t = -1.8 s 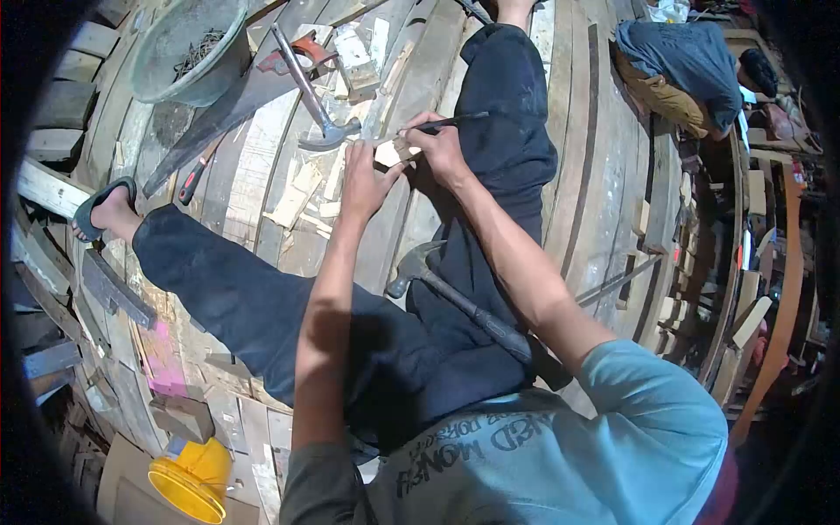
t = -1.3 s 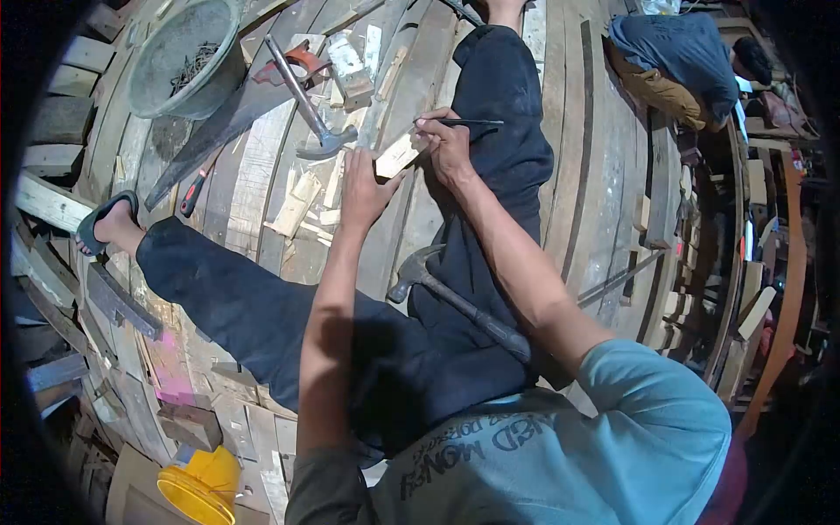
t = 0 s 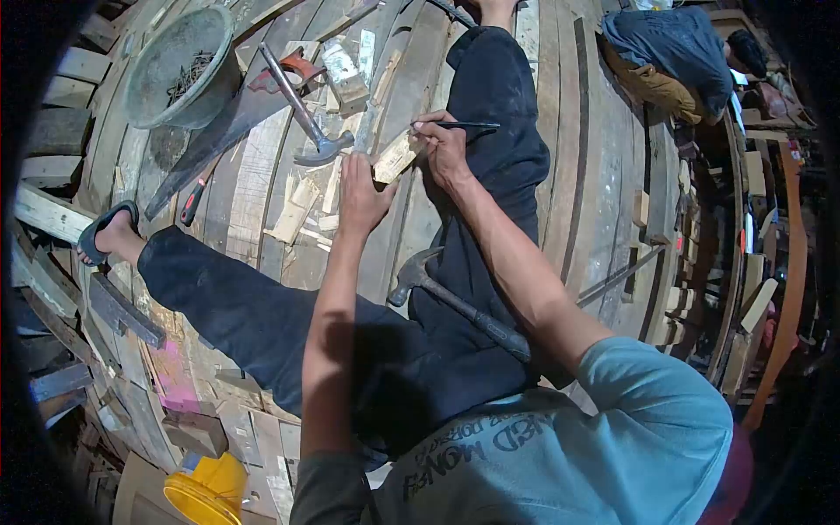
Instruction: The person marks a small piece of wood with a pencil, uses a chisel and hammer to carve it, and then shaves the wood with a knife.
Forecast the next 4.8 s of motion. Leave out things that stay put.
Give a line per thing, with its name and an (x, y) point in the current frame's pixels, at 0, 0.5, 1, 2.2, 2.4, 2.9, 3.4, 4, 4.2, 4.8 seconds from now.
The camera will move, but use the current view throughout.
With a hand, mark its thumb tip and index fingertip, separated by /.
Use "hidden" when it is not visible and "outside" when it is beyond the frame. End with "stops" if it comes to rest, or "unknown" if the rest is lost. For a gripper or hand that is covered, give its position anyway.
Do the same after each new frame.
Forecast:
small pale wood block: (396, 157) (397, 156) (395, 157) (379, 166) stops
black pencil: (457, 125) (456, 125) (454, 125) (417, 136) stops
right hand: (418, 125)/(421, 120) (416, 125)/(419, 120) (416, 126)/(416, 122) (383, 159)/(381, 157) stops

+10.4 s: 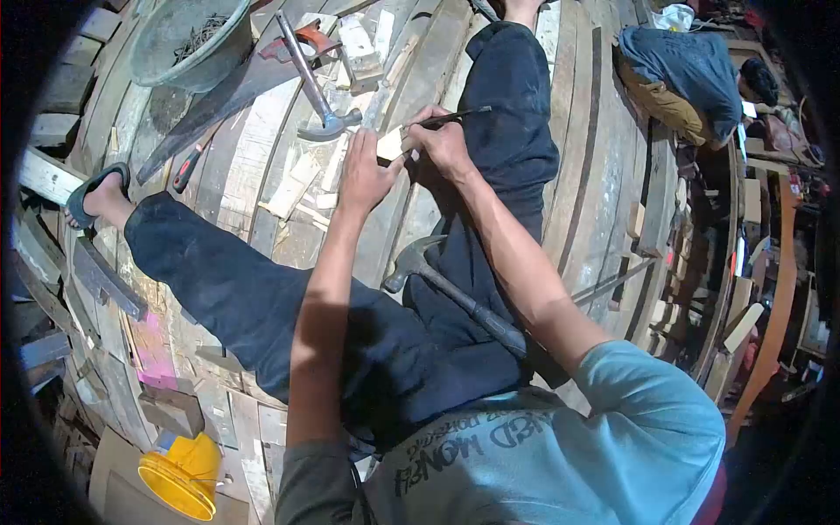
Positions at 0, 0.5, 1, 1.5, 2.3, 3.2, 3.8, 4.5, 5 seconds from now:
small pale wood block: (392, 144) (391, 146) (391, 147) (406, 137) (406, 136) (404, 136) (403, 135) (364, 127) (220, 165)
black pencil: (449, 117) (443, 118) (442, 119) (478, 114) (474, 117) (472, 116) (475, 118) (472, 116) (467, 113)
left hand: (399, 157)/(378, 140) (399, 160)/(379, 139) (398, 160)/(377, 139) (401, 159)/(385, 140) (399, 160)/(385, 141) (398, 157)/(385, 137) (394, 157)/(382, 134) (356, 145)/(343, 124) (228, 180)/(203, 180)
right hand: (407, 129)/(411, 128) (405, 132)/(408, 130) (402, 135)/(404, 132) (438, 109)/(441, 105) (436, 112)/(438, 105) (436, 108)/(433, 101) stops

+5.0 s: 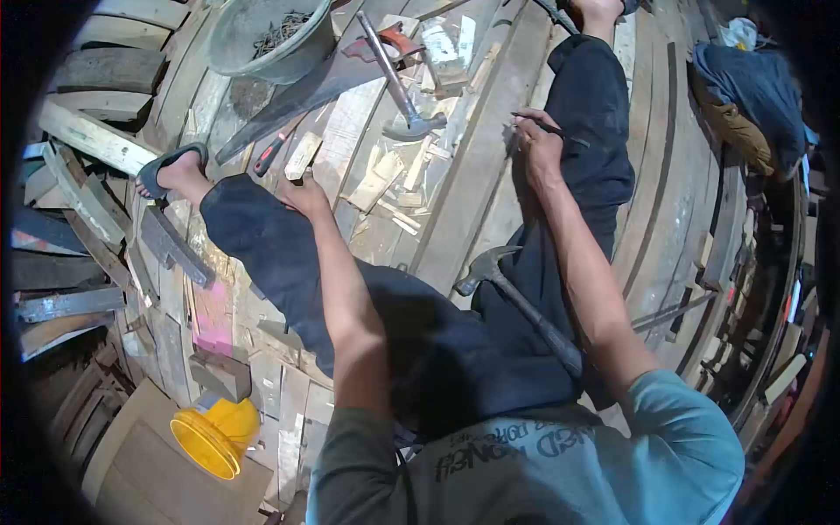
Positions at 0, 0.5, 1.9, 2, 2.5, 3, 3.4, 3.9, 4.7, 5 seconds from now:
small pale wood block: (303, 155) (295, 150) (283, 145) stops
black pencil: (549, 129) (547, 128) (544, 122) (549, 125) (549, 126) (536, 129) (519, 129) (475, 151) (409, 220) (388, 242)
wooden-handled chisel: hidden hidden hidden hidden hidden hidden hidden (171, 301) (320, 284) (231, 286)
left hand: (310, 170)/(286, 167) (300, 163)/(279, 154) (411, 232)/(403, 216) (412, 237)/(408, 226) (409, 240)/(406, 227) (415, 205)/(405, 199) unknown
right hand: (518, 117)/(516, 112) (516, 123)/(516, 115) (514, 116)/(516, 111) (521, 118)/(522, 111) (520, 122)/(521, 118) (511, 128)/(505, 119) (492, 127)/(488, 120) (452, 146)/(445, 140) (393, 273)/(395, 271) (396, 235)/(381, 228)

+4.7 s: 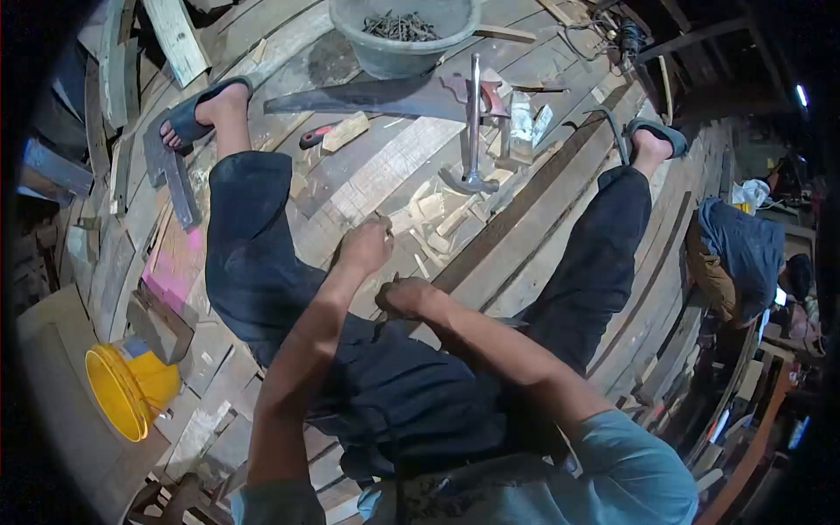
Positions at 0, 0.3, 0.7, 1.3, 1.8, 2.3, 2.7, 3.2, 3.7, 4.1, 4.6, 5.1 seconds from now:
black pencil: (449, 266) (419, 278) (507, 248) (494, 256) (492, 258) (488, 230) (467, 219) (546, 213) (486, 190) (485, 231) (476, 245) (468, 245)
wooden-handled chisel: (385, 301) (404, 287) (456, 238) (436, 232) (405, 229) (374, 210) (387, 215) (367, 233) (343, 229) (456, 230) (594, 221) (556, 232)
flat pale wood scrap: (416, 214) (416, 214) (416, 214) (416, 214) (416, 214) (416, 214) (416, 214) (416, 214) (416, 214) (420, 217) (406, 181) (385, 175)
left hand: (386, 243)/(385, 229) (382, 234)/(382, 225) (399, 236)/(397, 204) (409, 234)/(406, 206) (409, 237)/(407, 205) (456, 239)/(473, 212) (468, 244)/(472, 217) (461, 247)/(470, 214) (430, 235)/(428, 197) (411, 232)/(406, 203) (389, 203)/(385, 189) (375, 202)/(366, 187)
right hand: (395, 305)/(396, 303) (429, 275)/(417, 262) (489, 238)/(496, 219) (479, 243)/(491, 233) (476, 246)/(488, 237) (473, 216)/(480, 212) (465, 187)/(461, 169) (524, 167)/(536, 152) (468, 185)/(473, 179) (475, 228)/(479, 227) (465, 240)/(463, 225) (459, 243)/(458, 221)

